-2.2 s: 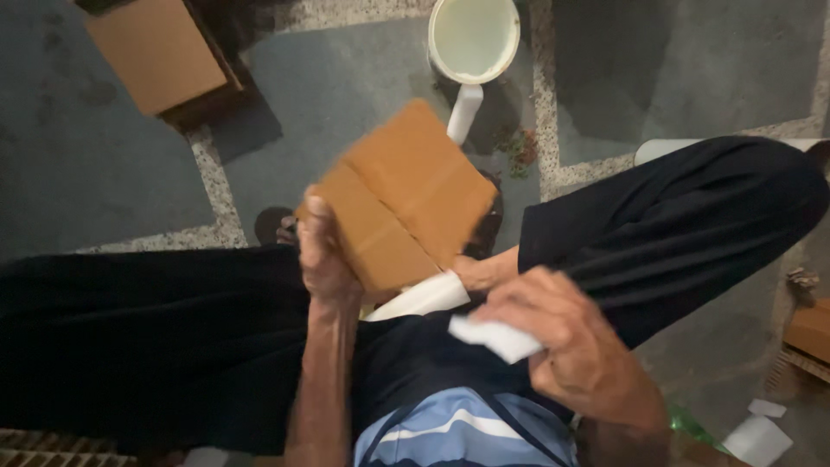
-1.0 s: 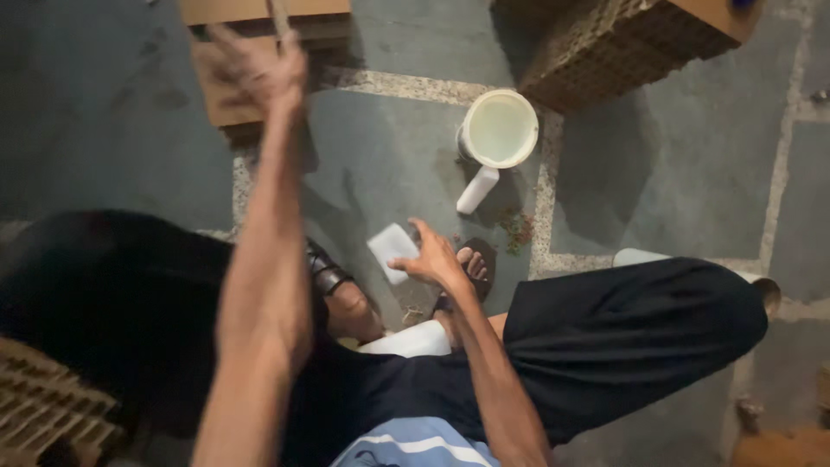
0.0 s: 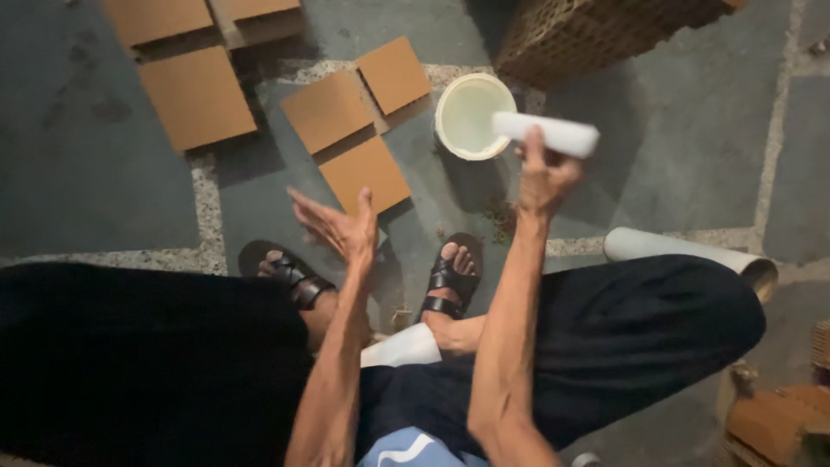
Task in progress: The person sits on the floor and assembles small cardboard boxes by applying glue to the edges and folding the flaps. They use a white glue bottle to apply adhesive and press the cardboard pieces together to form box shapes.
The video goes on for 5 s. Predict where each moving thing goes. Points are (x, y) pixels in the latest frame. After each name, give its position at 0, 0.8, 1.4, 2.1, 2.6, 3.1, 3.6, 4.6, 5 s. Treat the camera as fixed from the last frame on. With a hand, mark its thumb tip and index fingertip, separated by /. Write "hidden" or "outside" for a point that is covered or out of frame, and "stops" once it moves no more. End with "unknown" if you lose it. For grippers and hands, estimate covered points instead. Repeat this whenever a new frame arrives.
long white foam glue applicator: (545, 132) (536, 134) (490, 179) (462, 249) (465, 273) (452, 281) (456, 257) (544, 256) (513, 152)
three-panel honeycomb cardboard piece: (355, 123) (376, 119) (358, 143) (357, 164) (352, 169) (358, 169) (363, 170) (363, 174) (389, 187)
left hand: (371, 188)/(287, 184) (341, 122)/(307, 95) (334, 172)/(334, 174) (326, 199)/(339, 194) (323, 202)/(340, 192) (330, 203)/(346, 196) (336, 209)/(351, 205) (328, 212)/(339, 196) (339, 229)/(357, 211)
right hand: (537, 128)/(541, 127) (541, 125)/(535, 135) (494, 170)/(490, 160) (455, 231)/(463, 212) (464, 262)/(466, 244) (447, 266)/(456, 248) (454, 244)/(461, 226) (543, 244)/(557, 219) (511, 145)/(528, 123)

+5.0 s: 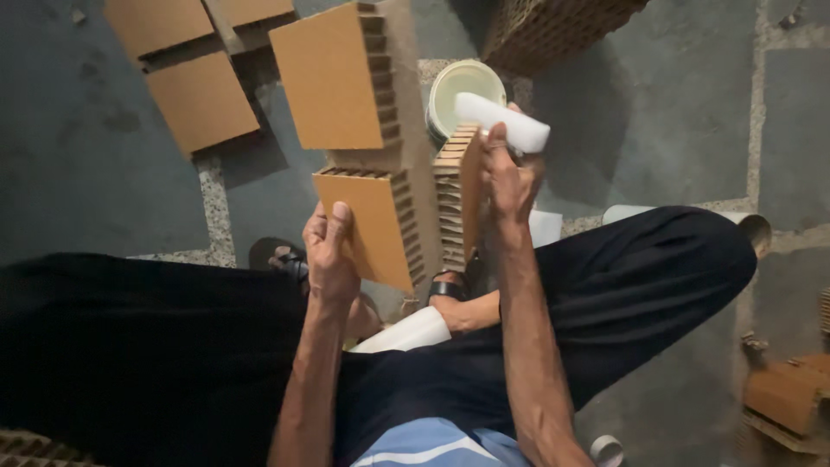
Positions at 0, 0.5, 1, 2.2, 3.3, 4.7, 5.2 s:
long white foam glue applicator: (502, 121) (512, 116) (491, 114) (499, 131) (467, 142) (488, 134) (496, 142)
three-panel honeycomb cardboard piece: (386, 166) (380, 176) (355, 192) (363, 200) (391, 224) (396, 231) (397, 227)
left hand: (342, 209)/(358, 193) (315, 223)/(313, 176) (277, 169)/(288, 151) (327, 176)/(302, 146) (368, 203)/(346, 164) (370, 208)/(352, 166) (368, 205)/(355, 168)
right hand: (500, 120)/(515, 99) (501, 125)/(519, 101) (481, 123)/(501, 96) (501, 109)/(512, 127) (445, 138)/(465, 122) (470, 139)/(477, 124) (476, 143)/(482, 127)

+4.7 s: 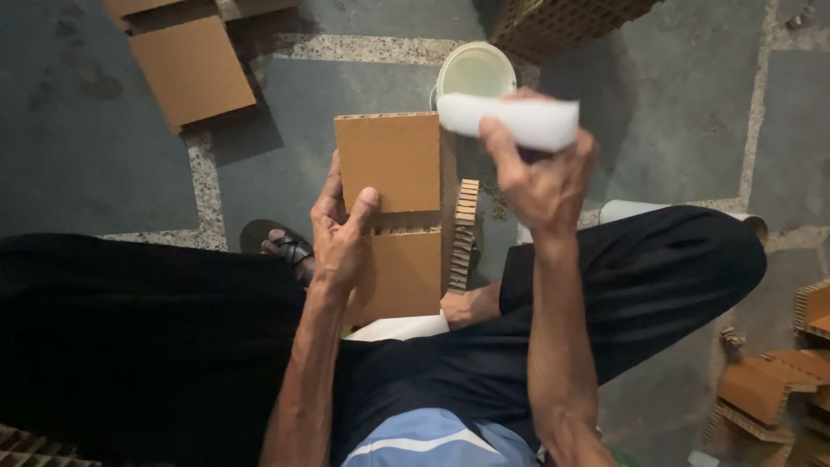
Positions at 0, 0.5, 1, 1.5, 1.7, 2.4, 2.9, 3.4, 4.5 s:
long white foam glue applicator: (508, 121) (517, 131) (513, 241) (503, 253) (502, 266) (502, 93) (525, 108) (491, 160) (470, 95)
three-panel honeycomb cardboard piece: (402, 217) (403, 212) (384, 195) (362, 180) (350, 159) (349, 160) (338, 131) (352, 125) (373, 140)
left hand: (377, 191)/(359, 145) (375, 188)/(361, 147) (342, 175)/(340, 143) (308, 166)/(319, 136) (277, 160)/(308, 134) (266, 181)/(286, 152) (322, 175)/(330, 153) (345, 178)/(348, 151) (370, 196)/(370, 168)
right hand: (490, 125)/(497, 110) (497, 130)/(503, 114) (497, 244)/(503, 227) (487, 261)/(495, 242) (491, 273)/(497, 254) (488, 94)/(500, 82) (523, 102)/(523, 111) (479, 160)/(510, 134) (437, 99)/(464, 78)

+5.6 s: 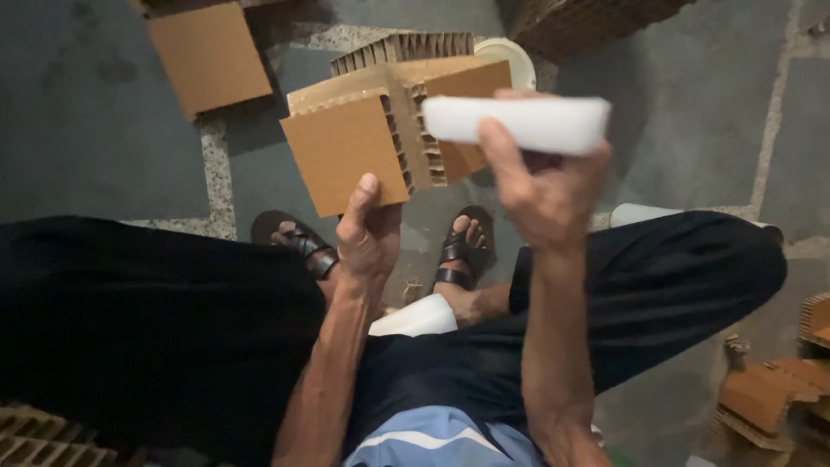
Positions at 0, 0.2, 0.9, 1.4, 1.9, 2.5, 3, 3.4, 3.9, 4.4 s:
long white foam glue applicator: (515, 123) (469, 154) (533, 83) (567, 66) (477, 149) (420, 177) (404, 124) (423, 173) (413, 137) (400, 126)
three-panel honeycomb cardboard piece: (389, 121) (370, 117) (373, 139) (387, 126) (396, 125) (392, 133) (391, 127) (397, 133) (402, 162) (395, 161)
left hand: (366, 182)/(373, 150) (365, 174)/(372, 146) (365, 192)/(325, 215) (372, 188)/(350, 199) (380, 182)/(359, 193) (383, 184)/(360, 195) (385, 184)/(360, 196) (387, 186)/(363, 197) (396, 215)/(354, 210) (393, 212)/(351, 206)
right hand: (484, 127)/(495, 106) (445, 165)/(457, 147) (520, 83)/(539, 81) (556, 64)/(555, 72) (462, 150)/(473, 144) (411, 178)/(420, 164) (394, 127)/(405, 115) (412, 178)/(422, 172) (396, 141)/(408, 130) (387, 126)/(395, 117)

